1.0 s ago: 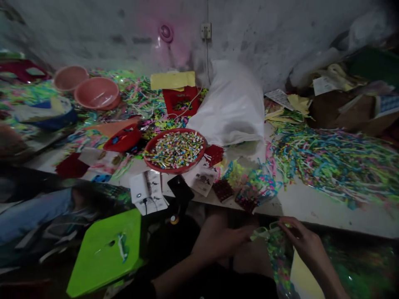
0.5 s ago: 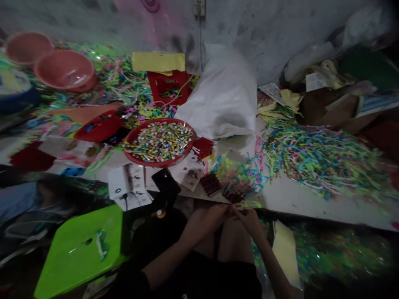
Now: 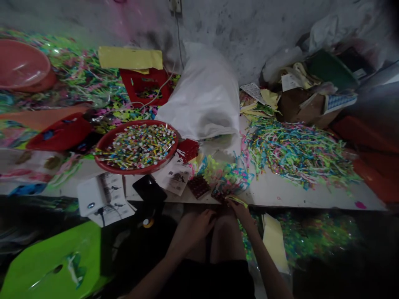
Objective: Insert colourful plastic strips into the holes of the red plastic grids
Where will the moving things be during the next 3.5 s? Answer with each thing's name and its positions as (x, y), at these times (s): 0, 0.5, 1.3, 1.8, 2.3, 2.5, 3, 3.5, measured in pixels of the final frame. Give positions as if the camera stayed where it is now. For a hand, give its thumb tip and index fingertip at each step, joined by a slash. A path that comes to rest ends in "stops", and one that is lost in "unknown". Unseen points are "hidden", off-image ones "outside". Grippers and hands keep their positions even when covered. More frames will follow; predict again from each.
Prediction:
light green plastic strip: (238, 200) (233, 192) hidden hidden hidden hidden hidden hidden
pale blue plastic strip: hidden hidden hidden hidden hidden (261, 172) (234, 206) (230, 196)
left hand: (213, 219)/(216, 214) (214, 218)/(218, 214) (219, 208)/(222, 195) (221, 208)/(224, 194) (220, 211)/(222, 196) (216, 227)/(219, 219) (214, 239)/(216, 238) (213, 241)/(215, 239)
right hand: (228, 199)/(225, 198) (225, 195)/(224, 198) (226, 192)/(223, 193) (241, 196)/(245, 200) (246, 172)/(244, 173) (257, 180)/(254, 182) (228, 204)/(227, 204) (225, 197)/(224, 199)

